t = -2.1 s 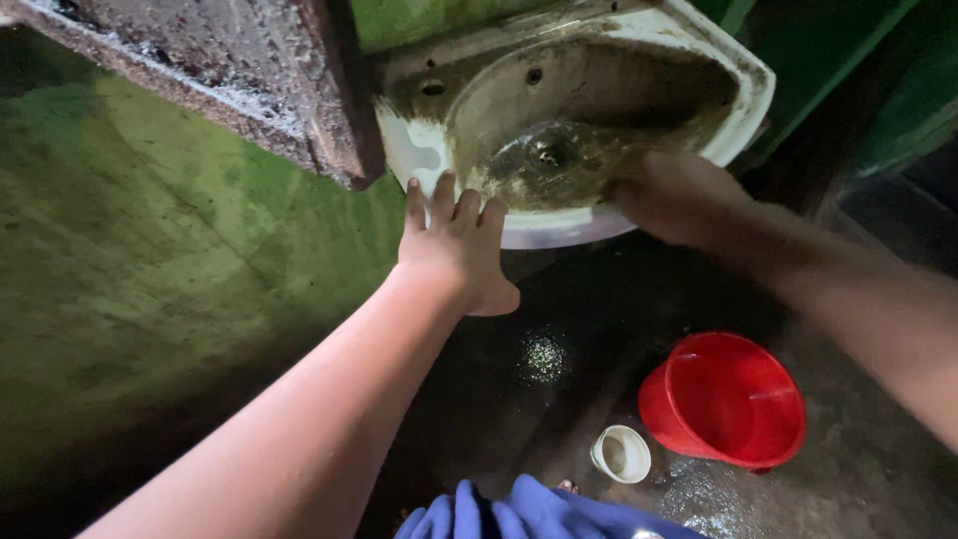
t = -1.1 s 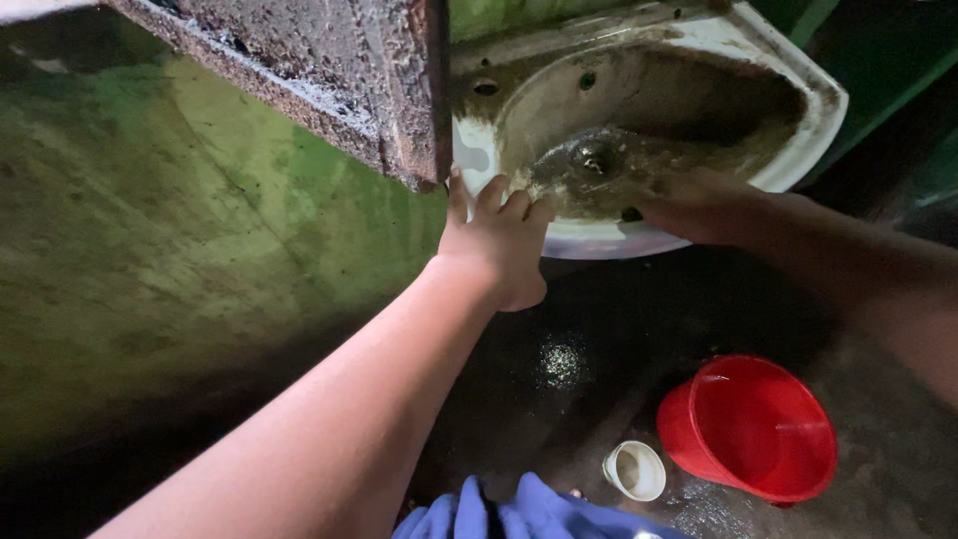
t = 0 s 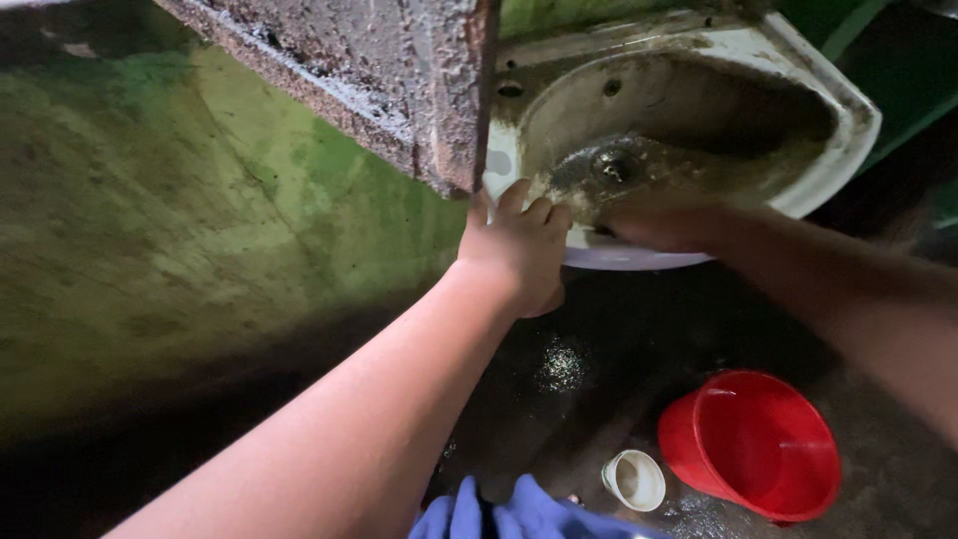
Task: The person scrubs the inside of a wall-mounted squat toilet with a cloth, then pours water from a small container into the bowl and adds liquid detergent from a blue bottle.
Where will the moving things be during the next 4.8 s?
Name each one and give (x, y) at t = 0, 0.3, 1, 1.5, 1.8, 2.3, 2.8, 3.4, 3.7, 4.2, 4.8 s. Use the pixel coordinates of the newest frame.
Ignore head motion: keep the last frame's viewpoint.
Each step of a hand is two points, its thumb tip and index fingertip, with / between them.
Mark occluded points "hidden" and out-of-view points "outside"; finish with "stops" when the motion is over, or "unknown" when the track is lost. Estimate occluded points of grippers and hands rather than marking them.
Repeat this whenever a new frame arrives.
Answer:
small grey scrubbing cloth: (605, 229) (579, 228) (576, 230) (650, 228) (584, 237) (656, 229) (580, 239) (603, 235) (592, 232) (614, 234) (685, 215)
left hand: (542, 278)/(557, 211) (542, 276)/(555, 206) (547, 282)/(552, 206) (540, 287)/(551, 213) (545, 278)/(556, 210) (542, 288)/(553, 217) (542, 279)/(553, 230) (535, 267)/(553, 226) (542, 271)/(554, 221) (541, 266)/(558, 228) (542, 257)/(562, 218)
right hand: (614, 231)/(627, 238) (585, 233)/(591, 232) (572, 210)/(574, 220) (652, 220)/(647, 231) (577, 219)/(571, 216) (665, 217)/(678, 242) (587, 237)/(588, 241) (597, 223)/(602, 237) (592, 220)/(589, 228) (627, 220)/(626, 224) (693, 212)/(693, 216)

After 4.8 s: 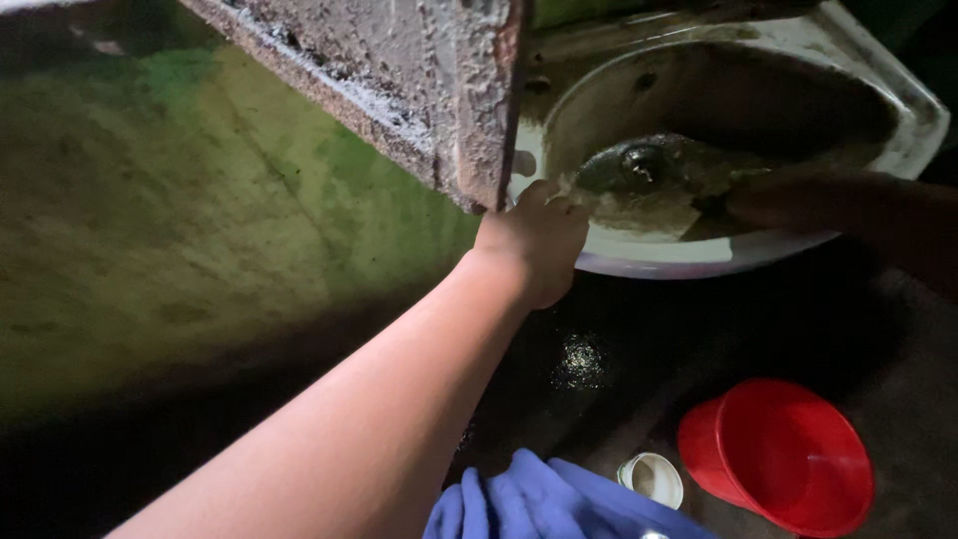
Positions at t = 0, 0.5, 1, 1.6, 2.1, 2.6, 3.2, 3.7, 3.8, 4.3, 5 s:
small grey scrubbing cloth: (714, 214) (603, 232) (610, 243) (723, 250) (603, 254) (758, 250) (607, 263) (796, 245) (799, 241) (630, 260) (726, 253)
left hand: (553, 258)/(575, 219) (553, 256)/(571, 217) (560, 273)/(590, 202) (564, 301)/(592, 207) (562, 307)/(584, 209) (564, 308)/(586, 209) (567, 311)/(589, 211) (564, 311)/(586, 211) (565, 311)/(585, 212) (555, 292)/(589, 217) (561, 254)/(611, 234)
right hand: (723, 212)/(724, 215) (620, 249)/(615, 235) (632, 279)/(619, 233) (764, 268)/(735, 218) (649, 281)/(621, 222) (790, 273)/(761, 218) (651, 291)/(618, 234) (821, 264)/(798, 204) (821, 260)/(806, 201) (674, 295)/(639, 234) (750, 280)/(726, 216)

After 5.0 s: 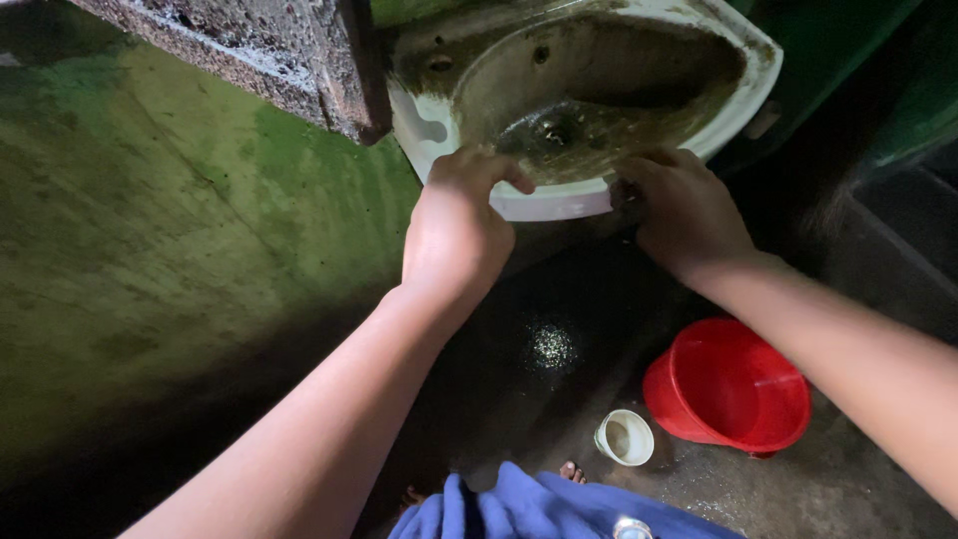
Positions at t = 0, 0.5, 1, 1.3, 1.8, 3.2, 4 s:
small grey scrubbing cloth: (627, 198) (572, 214) hidden hidden hidden (626, 199) (524, 215)
left hand: (482, 208)/(522, 183) (487, 196)/(514, 153) (496, 177)/(521, 147) (491, 156)/(537, 117) (521, 132)/(575, 90) (498, 188)/(512, 147) (486, 224)/(502, 189)
right hand: (650, 218)/(621, 166) (598, 221)/(567, 169) (533, 221)/(532, 163) (510, 225)/(496, 189) (521, 182)/(513, 103) (662, 212)/(611, 171) (562, 229)/(532, 179)

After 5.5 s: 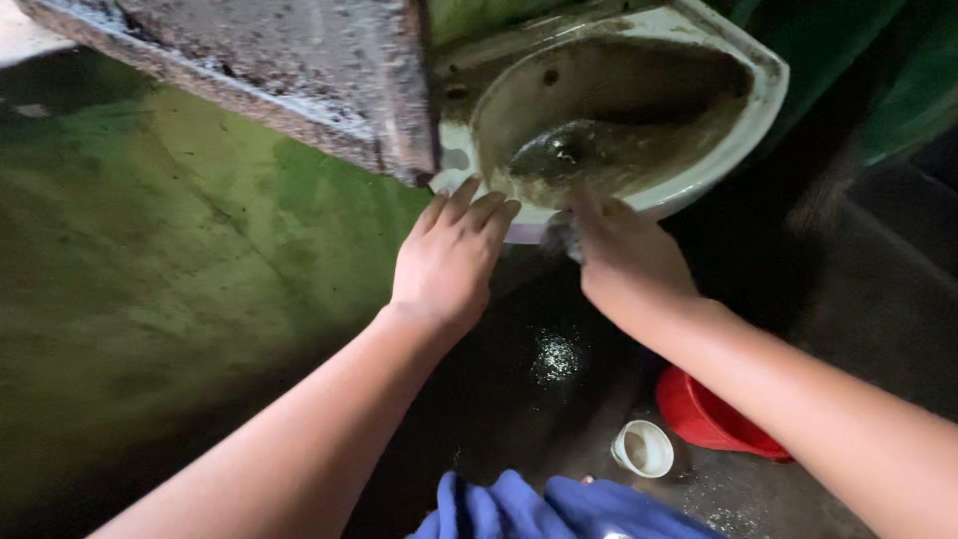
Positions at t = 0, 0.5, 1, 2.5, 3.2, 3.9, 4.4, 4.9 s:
small grey scrubbing cloth: (563, 237) (556, 240) (539, 245) (661, 360) (636, 381) outside outside outside
small white plastic container: (642, 448) (642, 448) (642, 448) (642, 448) (642, 448) (490, 521) outside hidden
left hand: (474, 256)/(508, 202) (462, 278)/(489, 207) (465, 277)/(490, 211) (560, 341)/(564, 304) (651, 385)/(640, 375) outside outside unknown
right hand: (597, 242)/(575, 199) (576, 246)/(547, 204) (560, 248)/(537, 211) (666, 369)/(655, 328) (708, 378)/(671, 384) (540, 475)/(528, 474) outside outside

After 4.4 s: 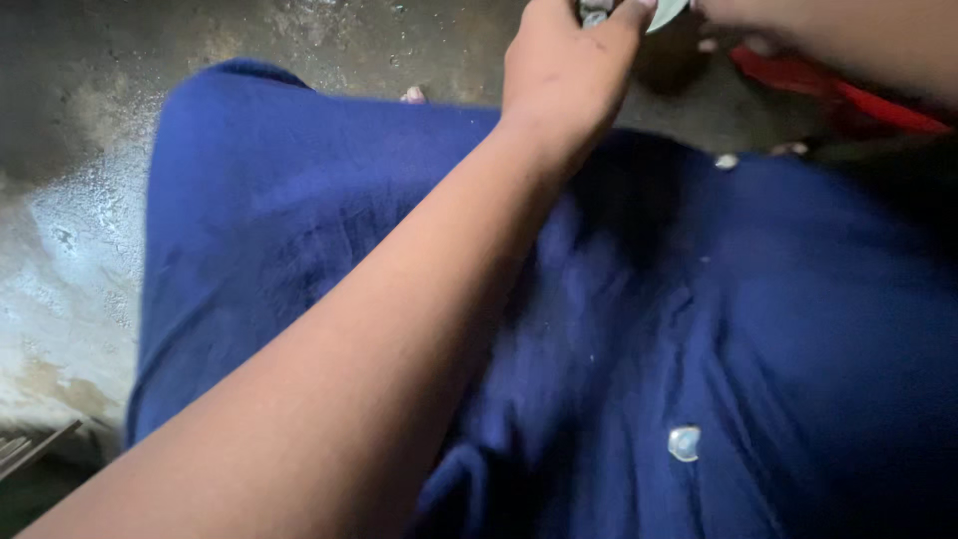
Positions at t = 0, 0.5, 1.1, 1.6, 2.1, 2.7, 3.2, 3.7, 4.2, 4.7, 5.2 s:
small grey scrubbing cloth: (596, 12) (688, 99) (785, 192) (888, 144) (899, 55) outside outside outside outside outside outside
small white plastic container: (668, 12) hidden hidden outside outside outside outside outside outside outside outside
right hand: (684, 42)/(679, 39) (704, 155)/(701, 153) (886, 280)/(887, 277) outside outside outside outside outside outside outside outside

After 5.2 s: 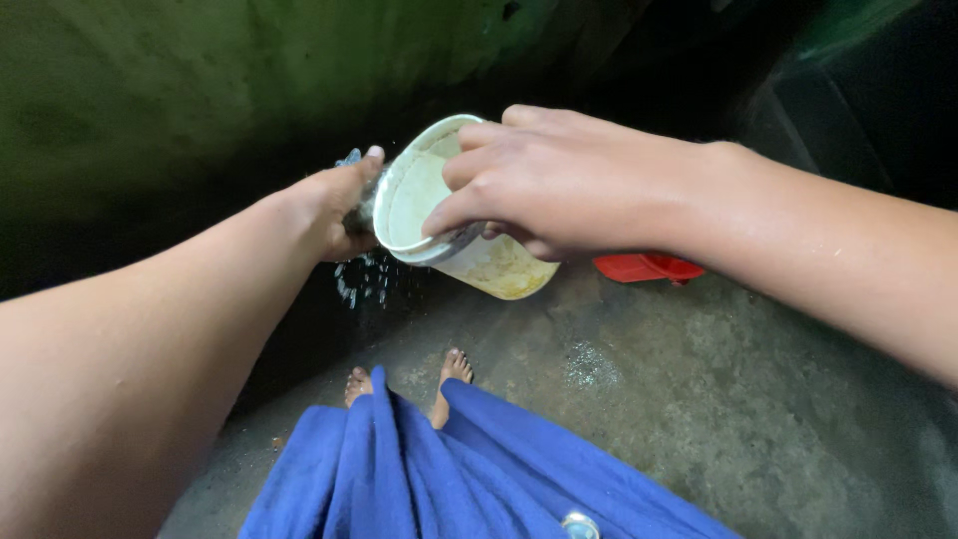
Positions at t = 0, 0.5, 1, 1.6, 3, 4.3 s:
small grey scrubbing cloth: (359, 192) (390, 200) (388, 196) (419, 202) (391, 206) outside
small white plastic container: (457, 207) (493, 205) (482, 199) (530, 215) (502, 234) outside
left hand: (377, 149)/(393, 182) (386, 139)/(395, 159) (365, 126)/(386, 157) (431, 163)/(416, 152) (353, 119)/(382, 152) outside
right hand: (526, 247)/(433, 234) (554, 243)/(478, 224) (538, 238)/(456, 223) (576, 256)/(496, 236) (559, 277)/(486, 260) outside

